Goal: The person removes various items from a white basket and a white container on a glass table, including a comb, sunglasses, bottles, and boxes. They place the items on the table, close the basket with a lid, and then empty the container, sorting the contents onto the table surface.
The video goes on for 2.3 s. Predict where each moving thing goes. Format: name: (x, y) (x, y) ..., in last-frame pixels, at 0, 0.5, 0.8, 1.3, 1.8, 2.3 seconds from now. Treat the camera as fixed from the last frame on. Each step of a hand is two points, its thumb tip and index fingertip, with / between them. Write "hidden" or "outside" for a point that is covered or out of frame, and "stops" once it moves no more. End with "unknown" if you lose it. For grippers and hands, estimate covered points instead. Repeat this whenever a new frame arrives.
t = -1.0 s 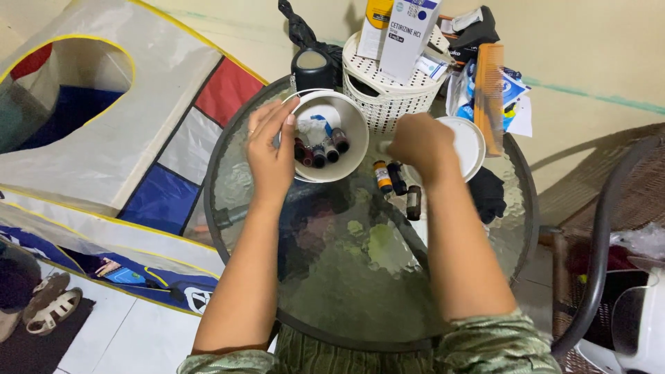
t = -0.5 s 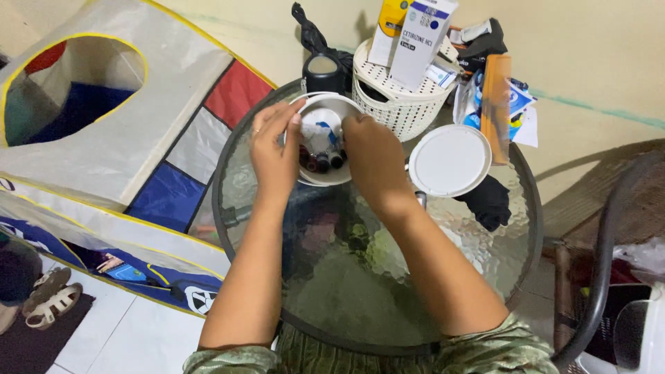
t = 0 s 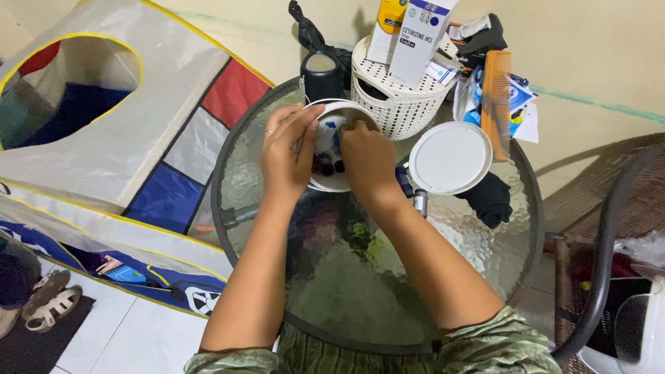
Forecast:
small dark blue bottle: (404, 182) (404, 182) (400, 183) (363, 129) (338, 142) (319, 152)
left hand: (316, 122)/(323, 107) (297, 114)/(305, 102) (295, 115)/(302, 103) (301, 117)/(308, 104) stops
right hand: (355, 145)/(352, 145) (404, 151)/(405, 137) (397, 178)/(399, 175) (372, 138)/(369, 137) (325, 161)/(326, 160) (341, 147)/(344, 149)

